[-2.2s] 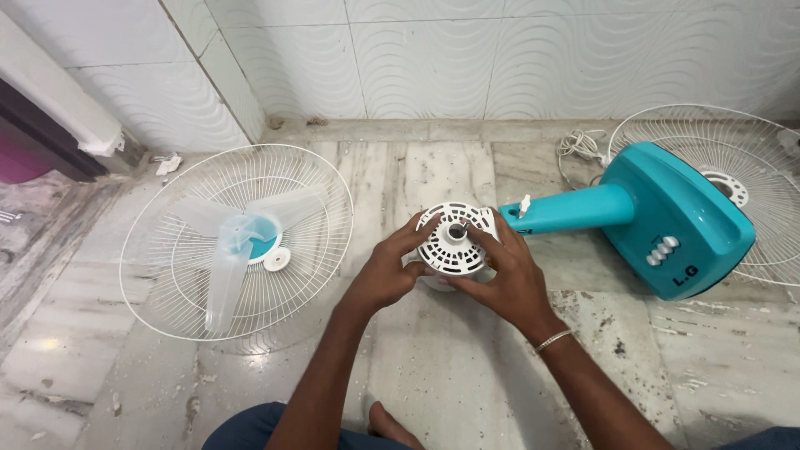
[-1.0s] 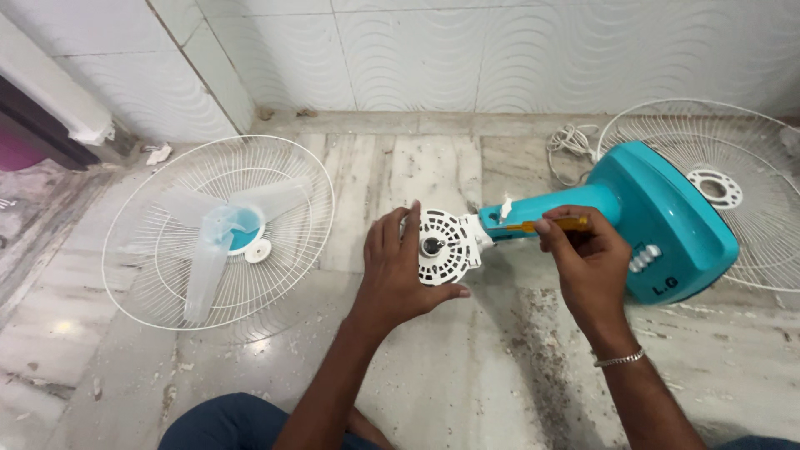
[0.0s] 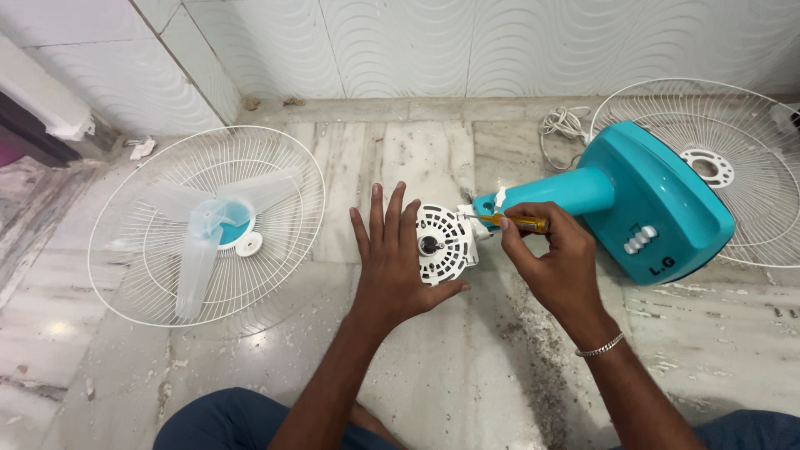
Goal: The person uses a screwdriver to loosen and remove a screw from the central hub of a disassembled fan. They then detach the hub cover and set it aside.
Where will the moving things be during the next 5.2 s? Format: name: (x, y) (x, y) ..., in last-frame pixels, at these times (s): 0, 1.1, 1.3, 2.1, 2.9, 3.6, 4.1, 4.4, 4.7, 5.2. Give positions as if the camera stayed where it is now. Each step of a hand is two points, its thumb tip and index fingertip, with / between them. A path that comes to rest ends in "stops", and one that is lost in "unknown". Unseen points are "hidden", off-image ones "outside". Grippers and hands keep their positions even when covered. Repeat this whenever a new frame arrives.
yellow-handled screwdriver: (506, 221) (515, 216) (515, 218) (507, 220) (483, 200) (472, 204) (467, 204) (489, 197) (511, 198) (474, 197)
left hand: (467, 288)/(414, 204) (459, 279)/(418, 201) (462, 282)/(421, 203) (460, 278)/(446, 220) (465, 280)/(442, 204) (424, 319)/(376, 201) (429, 304)/(390, 191) (430, 296)/(388, 197) (430, 295)/(391, 208) (428, 303)/(381, 188)
right hand: (504, 224)/(513, 211) (526, 214)/(521, 214) (527, 215)/(520, 213) (523, 216)/(513, 214) (477, 239)/(480, 205) (460, 244)/(469, 208) (458, 247)/(466, 211) (494, 224)/(494, 195) (510, 208)/(519, 191) (472, 207)/(470, 187)

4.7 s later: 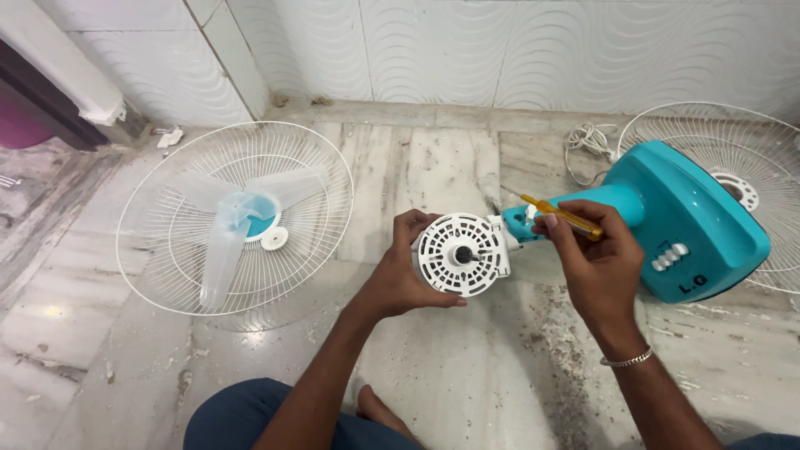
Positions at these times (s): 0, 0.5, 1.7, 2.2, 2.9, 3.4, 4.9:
yellow-handled screwdriver: (552, 211) (511, 208) (504, 200) (479, 212) (463, 211) (437, 186) (514, 176)
left hand: (463, 303)/(426, 214) (462, 310)/(419, 193) (464, 305)/(429, 213) (466, 302)/(432, 210) (464, 308)/(436, 215) (462, 302)/(435, 217) (462, 298)/(433, 223)
right hand: (552, 221)/(560, 205) (510, 218)/(508, 197) (503, 205)/(503, 189) (475, 210)/(476, 209) (446, 216)/(455, 207) (426, 197)/(447, 181) (522, 159)/(523, 138)

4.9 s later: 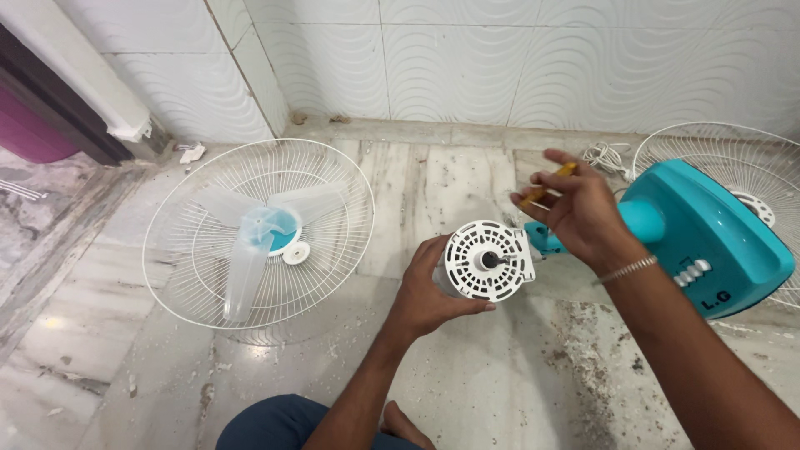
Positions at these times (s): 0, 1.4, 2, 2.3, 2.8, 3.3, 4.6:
yellow-handled screwdriver: (540, 190) (554, 292) (606, 300) (613, 300) (653, 330) stops
left hand: (490, 309)/(460, 235) (494, 321)/(456, 220) (500, 315)/(457, 221) (500, 316)/(457, 221) (494, 318)/(456, 220) (495, 302)/(461, 225) (483, 304)/(455, 217)
right hand: (547, 174)/(546, 154) (506, 296)/(525, 237) (595, 306)/(597, 287) (605, 305)/(609, 287) (527, 298)/(558, 235) (482, 315)/(522, 221) (481, 309)/(524, 234)

